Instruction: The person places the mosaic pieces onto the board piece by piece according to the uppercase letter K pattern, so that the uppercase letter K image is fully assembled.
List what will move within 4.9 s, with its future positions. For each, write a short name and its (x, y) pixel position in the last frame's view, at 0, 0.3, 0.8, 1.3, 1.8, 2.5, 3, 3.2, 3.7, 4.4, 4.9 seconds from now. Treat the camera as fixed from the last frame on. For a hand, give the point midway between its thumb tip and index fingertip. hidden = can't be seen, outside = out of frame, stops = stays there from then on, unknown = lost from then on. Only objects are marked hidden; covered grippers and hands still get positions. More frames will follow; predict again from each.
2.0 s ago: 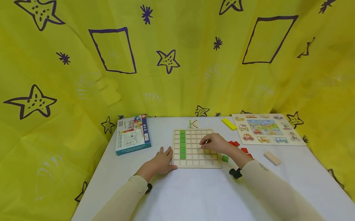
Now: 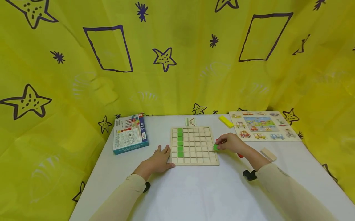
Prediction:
green square mosaic tile: (215, 147) (204, 147) (189, 151) (182, 156) (181, 159) stops
right hand: (219, 147) (207, 146) (193, 150) (184, 155) (183, 158) (182, 159) (192, 150) (201, 146) (220, 140) stops

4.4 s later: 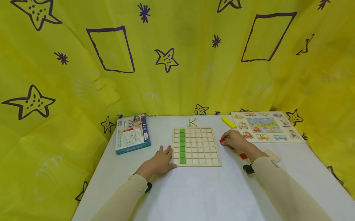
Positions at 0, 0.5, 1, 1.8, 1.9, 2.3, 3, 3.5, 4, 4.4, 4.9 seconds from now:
red square mosaic tile: (222, 141) (220, 141) (205, 137) (188, 143) stops
right hand: (224, 142) (222, 140) (208, 136) (191, 142) (190, 143) (190, 144) (197, 139) (224, 135) (237, 139) stops

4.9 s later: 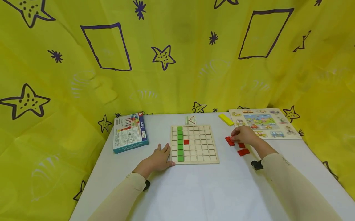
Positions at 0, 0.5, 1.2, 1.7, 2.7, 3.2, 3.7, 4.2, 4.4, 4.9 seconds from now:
red square mosaic tile: (233, 138) (220, 133) (197, 133) (192, 137) stops
right hand: (234, 138) (222, 131) (199, 132) (194, 135) (199, 132) (216, 130) (229, 135) (230, 139) stops

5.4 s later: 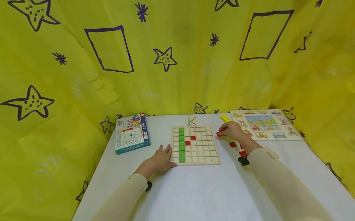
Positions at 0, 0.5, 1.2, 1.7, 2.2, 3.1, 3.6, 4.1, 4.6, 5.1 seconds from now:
red square mosaic tile: (220, 134) (209, 131) (199, 132) stops
red square mosaic tile: (232, 144) (232, 144) (232, 144) (232, 144) (232, 144) (232, 144) (232, 144) (232, 144) (231, 143) (219, 134)
right hand: (222, 133) (212, 130) (202, 131) (201, 132) (201, 132) (226, 134) (234, 141) (235, 144) (234, 143) (223, 134)

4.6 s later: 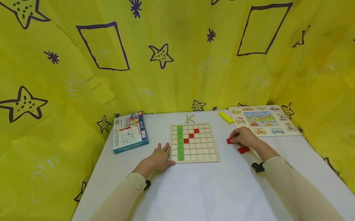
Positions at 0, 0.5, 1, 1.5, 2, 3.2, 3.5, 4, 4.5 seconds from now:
red square mosaic tile: (230, 141) (218, 132) (207, 126) (202, 126) stops
right hand: (233, 140) (222, 131) (210, 126) (205, 125) (204, 126) (216, 128) (230, 132) (245, 140) (245, 145)

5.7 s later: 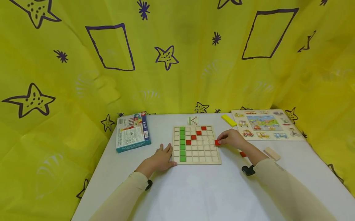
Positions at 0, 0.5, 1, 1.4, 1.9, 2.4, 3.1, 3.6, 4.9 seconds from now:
red square mosaic tile: (217, 142) (201, 144) (195, 147) stops
red square mosaic tile: (249, 152) (249, 152) (249, 152) (249, 152) (249, 152) (249, 152) (249, 152) (249, 151) (208, 148)
right hand: (221, 142) (203, 143) (197, 146) (197, 147) (203, 141) (229, 138) (251, 151) (251, 152) (211, 147)

